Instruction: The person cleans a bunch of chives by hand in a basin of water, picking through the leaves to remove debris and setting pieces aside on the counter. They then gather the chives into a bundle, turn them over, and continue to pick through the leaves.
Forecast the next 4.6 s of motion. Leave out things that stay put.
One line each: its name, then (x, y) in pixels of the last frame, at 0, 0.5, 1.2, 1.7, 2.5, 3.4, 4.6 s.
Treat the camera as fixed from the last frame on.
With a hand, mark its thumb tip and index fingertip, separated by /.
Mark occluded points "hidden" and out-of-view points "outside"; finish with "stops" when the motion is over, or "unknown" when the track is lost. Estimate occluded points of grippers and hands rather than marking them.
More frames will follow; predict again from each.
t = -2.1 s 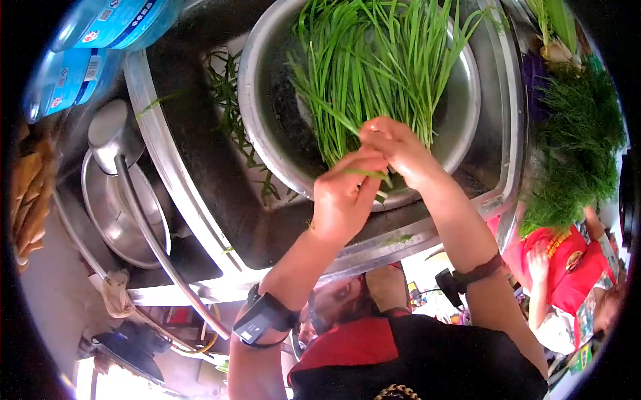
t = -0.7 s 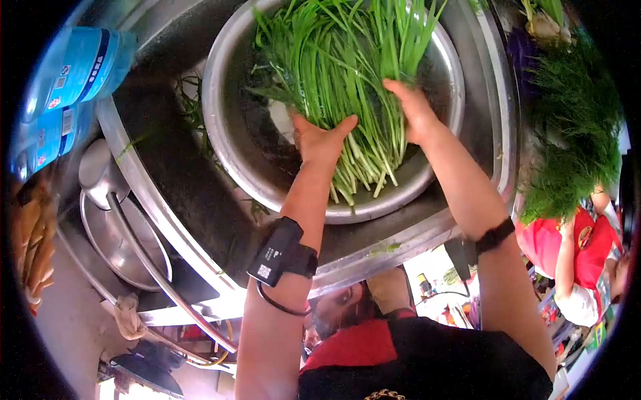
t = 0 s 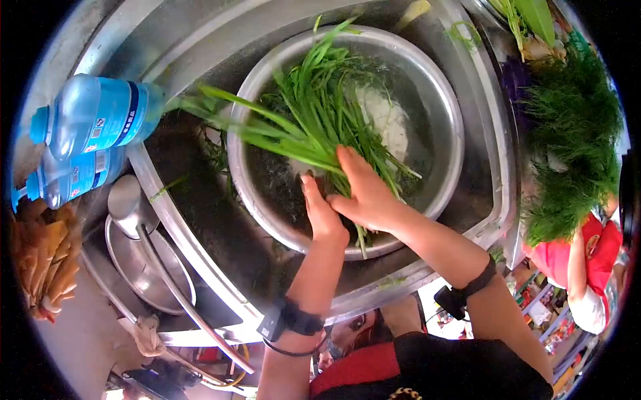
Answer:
bunch of green chives: (325, 130) (336, 143) (365, 149) (341, 125) (340, 127) (349, 110) (354, 141)
left hand: (307, 176)/(315, 165) (336, 186)/(320, 168) (378, 215)/(374, 177) (336, 172)/(298, 162) (338, 160)/(306, 147) (336, 104)/(331, 105) (357, 76)/(341, 71)
right hand: (335, 195)/(343, 149) (360, 139)/(368, 128) (396, 200)/(390, 161) (376, 155)/(388, 124) (355, 113)/(364, 102) (359, 124)/(365, 114) (365, 114)/(368, 101)

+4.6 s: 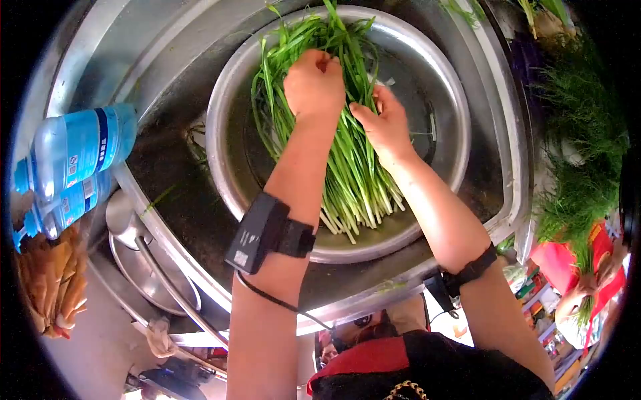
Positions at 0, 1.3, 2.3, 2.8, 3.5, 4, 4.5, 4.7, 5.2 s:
bunch of green chives: (346, 135) (308, 117) (276, 135) stops
left hand: (340, 63)/(323, 58) (295, 103)/(297, 103) (164, 225)/(138, 213) (174, 223)/(134, 206) stops
right hand: (354, 105)/(357, 89) (322, 118)/(323, 112) (342, 73)/(344, 72) (255, 123)/(249, 118) (356, 66)/(354, 57) (317, 52)/(320, 53) (323, 50)/(327, 58) (288, 66)/(289, 66) (202, 175)/(204, 168)

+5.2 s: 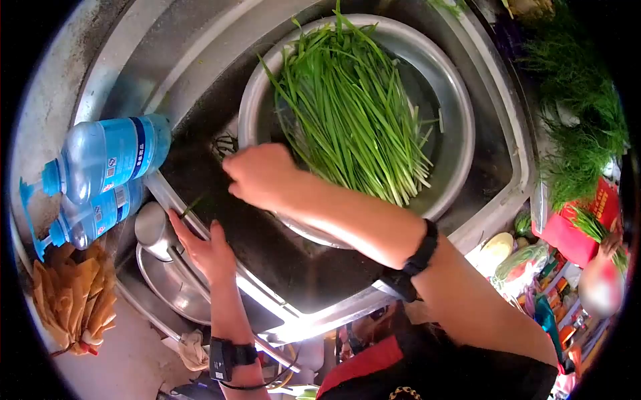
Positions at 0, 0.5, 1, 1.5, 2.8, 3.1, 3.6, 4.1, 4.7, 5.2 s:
right hand: (240, 173)/(241, 168) (340, 71)/(340, 70) (307, 93)/(307, 91) (313, 81)/(314, 74) (312, 82)/(313, 74) (247, 136)/(243, 126) (297, 60)/(306, 54) (287, 64)/(290, 57) (225, 138)/(207, 119) (301, 171)/(289, 158)

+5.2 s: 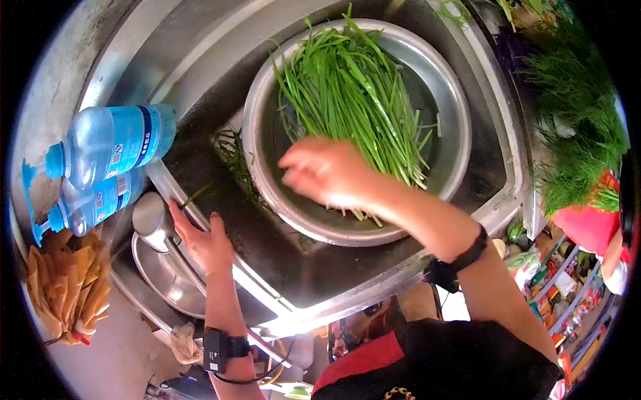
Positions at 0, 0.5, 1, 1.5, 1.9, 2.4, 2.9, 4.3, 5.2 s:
bunch of green chives: (351, 105) (346, 125) (344, 126) (367, 125) (362, 126) (347, 118) (360, 118) (351, 123) (349, 127)
left hand: (212, 215)/(169, 201) (278, 162)/(240, 142) (330, 156)/(277, 141) (342, 141)/(356, 125) (342, 166)/(355, 137) (330, 141)/(298, 140) (370, 146)/(343, 133) (308, 114)/(297, 98) (270, 118)/(269, 116)
right hand: (303, 167)/(293, 155) (394, 99)/(380, 109) (379, 98)/(356, 112) (406, 125)/(392, 116) (414, 135)/(402, 122) (403, 125)/(391, 115) (384, 124)/(373, 120) (368, 165)/(361, 143) (368, 163)/(362, 142)

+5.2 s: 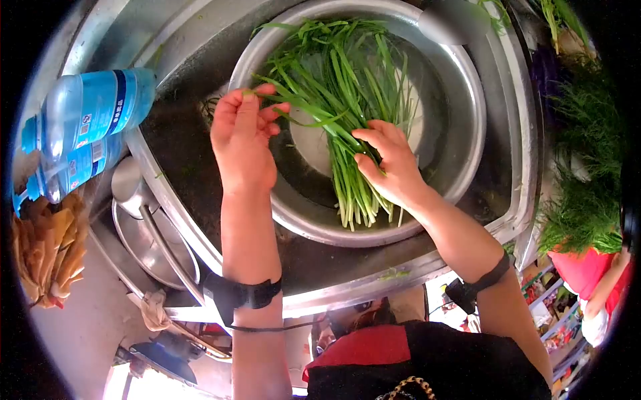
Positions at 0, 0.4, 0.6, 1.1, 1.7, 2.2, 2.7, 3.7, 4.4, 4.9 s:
bunch of green chives: (346, 115) (346, 116) (346, 115) (347, 105) (360, 112) (369, 122) (369, 122) (369, 122) (345, 113) (349, 113)
single chive stalk with pale end: hidden hidden hidden hidden (324, 140) (383, 186) (401, 154) hidden hidden hidden
left hand: (253, 93)/(253, 91) (214, 102)/(211, 100) (204, 134)/(206, 132) (279, 130)/(260, 110) (283, 149)/(288, 127) (335, 191)/(346, 173) (295, 104)/(320, 49) (289, 143)/(280, 136) (326, 126)/(303, 118) (337, 111)/(323, 117)
right hand: (361, 158)/(358, 134) (362, 160)/(359, 134) (357, 167)/(356, 135) (342, 195)/(345, 143) (387, 133)/(387, 106) (380, 158)/(401, 100) (406, 193)/(403, 163) (384, 155)/(382, 149) (356, 137)/(367, 111) (369, 103)/(378, 95)

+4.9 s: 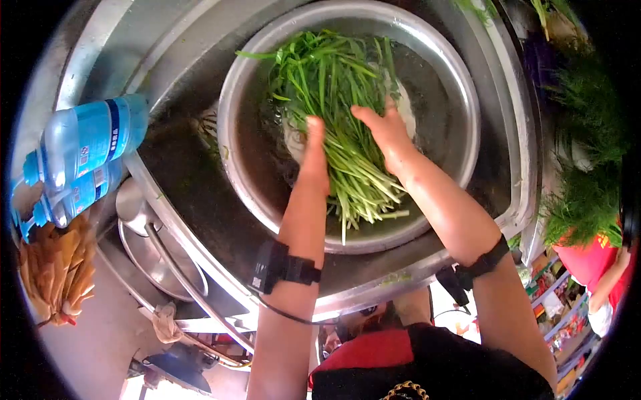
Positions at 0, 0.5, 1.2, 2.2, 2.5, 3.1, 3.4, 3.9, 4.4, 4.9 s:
bunch of green chives: (339, 122) (342, 118) (344, 107) (309, 138) stops
left hand: (328, 121)/(316, 126) (354, 160)/(350, 137) (356, 151)/(343, 131) (329, 82)/(329, 72) (311, 76)/(307, 71) (255, 84)/(248, 72) (206, 151)/(171, 133) (198, 221)/(155, 208) stops
right hand: (358, 110)/(368, 101) (385, 121)/(396, 92) (357, 21)/(359, 19) (405, 96)/(400, 96) (408, 96)/(411, 80) (316, 90)/(311, 83) (330, 66)/(328, 69) (303, 64)/(305, 50) (320, 51)/(331, 47) (346, 53)/(353, 59)

